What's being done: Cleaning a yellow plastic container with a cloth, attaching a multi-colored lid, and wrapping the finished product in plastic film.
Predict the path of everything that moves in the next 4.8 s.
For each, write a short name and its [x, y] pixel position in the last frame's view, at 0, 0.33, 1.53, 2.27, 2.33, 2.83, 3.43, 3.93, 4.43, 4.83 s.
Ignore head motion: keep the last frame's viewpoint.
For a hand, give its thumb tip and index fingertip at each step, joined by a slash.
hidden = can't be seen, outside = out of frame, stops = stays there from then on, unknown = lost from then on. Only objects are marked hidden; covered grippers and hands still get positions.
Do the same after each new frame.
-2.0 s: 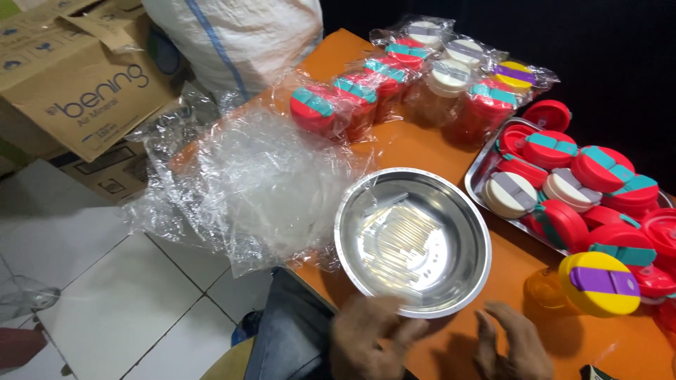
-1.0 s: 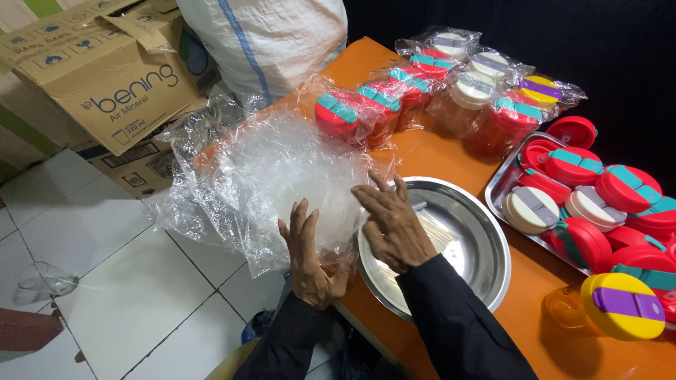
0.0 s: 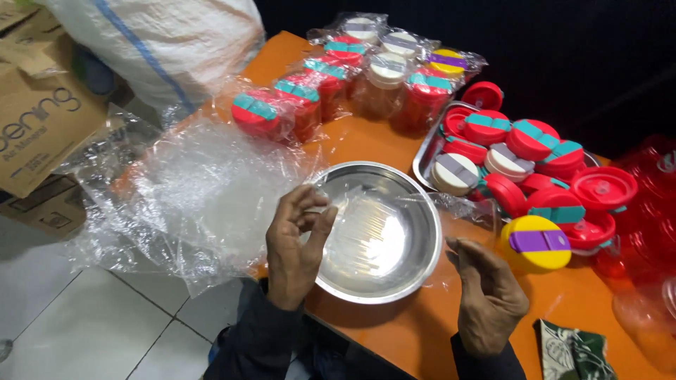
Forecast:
clear plastic bag: [407, 227] [438, 286] [459, 306] [516, 328] [523, 330] [500, 317] [474, 253] [459, 313] [450, 333] [453, 344]
left hand: [332, 212]/[313, 186] [369, 234]/[369, 229] [367, 226]/[369, 235] outside/[468, 269] [459, 371]/[471, 266] [429, 295]/[434, 296] [428, 257]/[421, 251] [447, 297]/[447, 278] [434, 261]/[440, 261] [451, 273]/[445, 246]
right hand: [461, 255]/[467, 244] [505, 295]/[533, 287] [566, 371]/[514, 324] [531, 373]/[528, 339] [537, 375]/[527, 340] outside [466, 327]/[465, 293] [485, 314]/[479, 285] [482, 330]/[474, 299] [494, 313]/[485, 301]

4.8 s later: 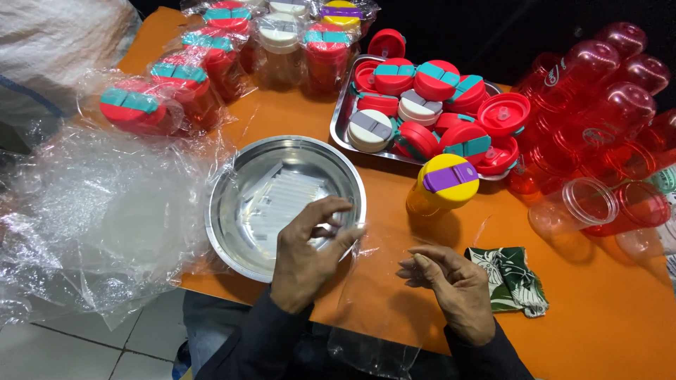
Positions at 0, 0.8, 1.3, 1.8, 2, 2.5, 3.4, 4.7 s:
yellow container with yellow and purple lid: [444, 188] [444, 188] [442, 190] [495, 168] [474, 182] [454, 193] [433, 190] [438, 193]
clear plastic bag: [382, 301] [394, 307] [399, 303] [401, 297] [413, 297] [423, 287] [424, 251] [420, 239]
left hand: [363, 235]/[355, 210] [390, 272]/[381, 267] [397, 262]/[391, 260] [407, 235]/[403, 238] [421, 237]/[409, 234] [445, 241]/[397, 160] [460, 213]/[390, 147] [442, 245]/[400, 165]
right hand: [418, 260]/[411, 250] [461, 221]/[456, 170] [449, 212]/[444, 158] [489, 193]/[522, 129] [475, 204]/[499, 141] [449, 206]/[461, 150] [421, 213]/[431, 147] [432, 198]/[442, 140]

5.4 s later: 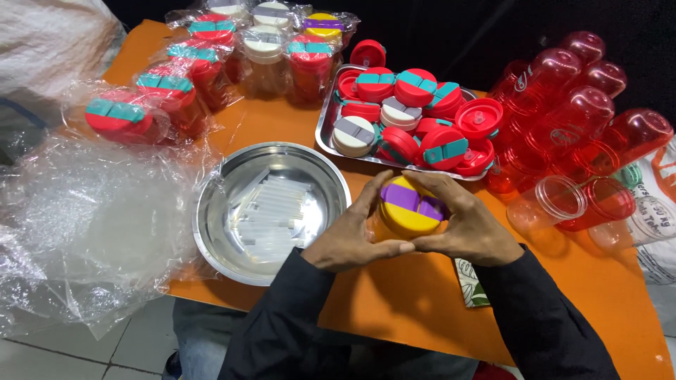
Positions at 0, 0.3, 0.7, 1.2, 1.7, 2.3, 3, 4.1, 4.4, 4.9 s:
yellow container with yellow and purple lid: [406, 210] [404, 218] [401, 221] [401, 227] [401, 225] [404, 220] [402, 223] [407, 223] [408, 219] [410, 214]
clear plastic bag: [399, 229] [398, 232] [399, 234] [398, 236] [398, 234] [393, 231] [394, 232] [403, 230] [404, 225] [408, 217]
left hand: [412, 256]/[394, 174] [404, 213]/[384, 188] [398, 216]/[385, 191] [407, 224]/[388, 192] [400, 206]/[386, 194] [380, 198]/[381, 198] [374, 201]/[370, 209] [410, 220]/[396, 195] [413, 216]/[400, 190] [387, 181]/[393, 177]
right hand: [404, 247]/[406, 171] [399, 257]/[406, 182] [431, 205]/[423, 212] [426, 212]/[426, 223] [435, 204]/[428, 204] [405, 238]/[418, 194] [405, 240]/[423, 191] [437, 210]/[432, 213] [447, 203]/[442, 206] [460, 194]/[459, 189]

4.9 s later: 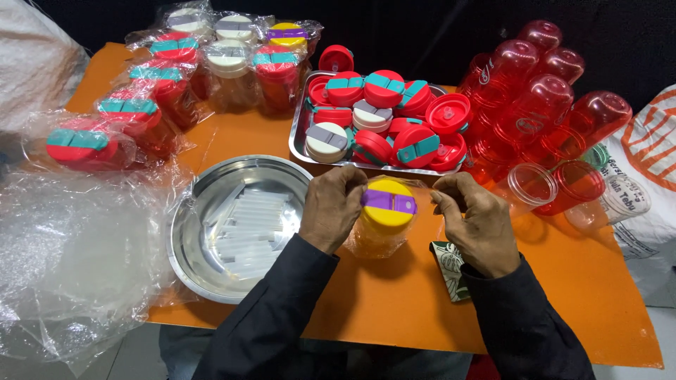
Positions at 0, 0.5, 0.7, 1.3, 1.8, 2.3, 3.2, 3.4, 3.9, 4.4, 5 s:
clear plastic bag: [386, 218] [394, 220] [397, 217] [390, 218] [383, 214] [383, 208] [387, 207] [387, 207] [387, 208] [387, 204] [383, 204]
left hand: [364, 185]/[369, 180] [394, 259]/[394, 216] [387, 259]/[393, 215] [345, 217]/[364, 207] [330, 190]/[361, 182] [349, 195]/[353, 195] [365, 214]/[354, 143] [373, 215]/[356, 137] [359, 209]/[354, 203] [378, 244]/[344, 143] [385, 236]/[368, 162]
right hand: [434, 191]/[433, 187] [435, 196]/[440, 186] [439, 188]/[447, 177] [423, 210]/[424, 169] [421, 216]/[420, 211] [428, 219]/[427, 215] [464, 212]/[464, 154] [438, 225]/[433, 162] [446, 212]/[440, 196] [424, 249]/[447, 140] [395, 234]/[408, 164]

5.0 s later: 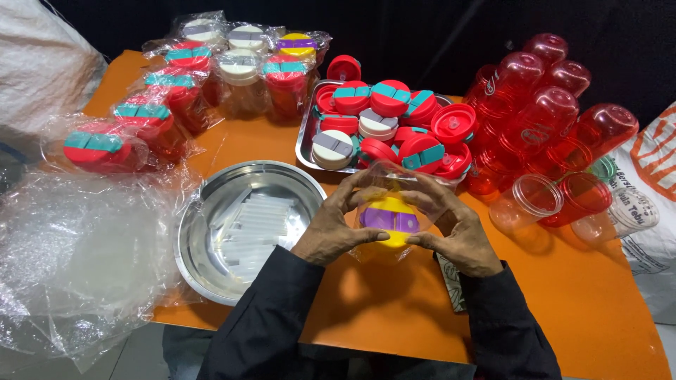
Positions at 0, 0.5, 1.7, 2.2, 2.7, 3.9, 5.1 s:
yellow container with yellow and purple lid: [388, 224] [387, 226] [390, 228] [391, 228] [393, 227] [390, 227] [410, 247]
clear plastic bag: [390, 211] [390, 216] [389, 230] [392, 230] [400, 229] [394, 225] [410, 247]
left hand: [391, 243]/[376, 170] [390, 232]/[374, 177] [385, 218]/[368, 231] [393, 258]/[395, 202] [392, 254]/[396, 208] [407, 248]/[371, 199] [401, 281]/[402, 214]
right hand: [402, 241]/[416, 173] [405, 232]/[414, 179] [415, 221]/[422, 242] [419, 226]/[415, 237] [426, 245]/[422, 248] [412, 259]/[426, 228] [442, 216]/[407, 210]

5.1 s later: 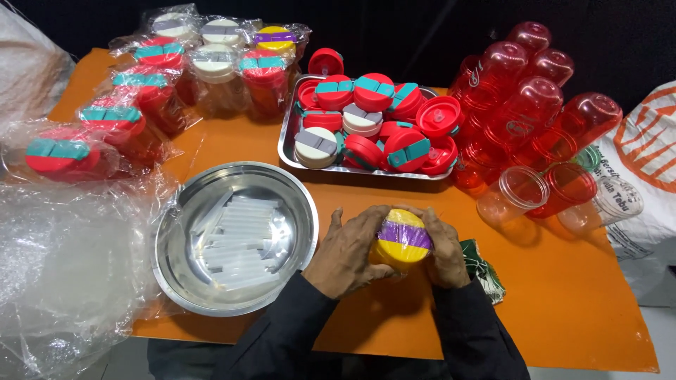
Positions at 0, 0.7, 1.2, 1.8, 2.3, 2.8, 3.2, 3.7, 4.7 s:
yellow container with yellow and purple lid: [400, 242] [392, 245] [398, 233] [214, 102] [203, 102] [200, 97] [201, 95] [202, 94] [202, 101]
clear plastic bag: [400, 242] [392, 245] [398, 233] [214, 102] [203, 102] [200, 97] [201, 95] [202, 94] [203, 101]
left hand: [392, 276]/[391, 208] [384, 272]/[383, 212] [402, 264]/[386, 190] [188, 65]/[202, 69] [186, 89]/[188, 89] [178, 85]/[185, 89] [174, 83]/[188, 89] [180, 78]/[179, 99] [200, 110]/[187, 122]
right hand: [431, 210]/[396, 204] [383, 278]/[392, 219] [390, 255]/[410, 204] [208, 125]/[211, 64] [192, 123]/[196, 79] [206, 119]/[197, 77] [209, 119]/[203, 76] [212, 126]/[210, 62] [242, 155]/[245, 133]

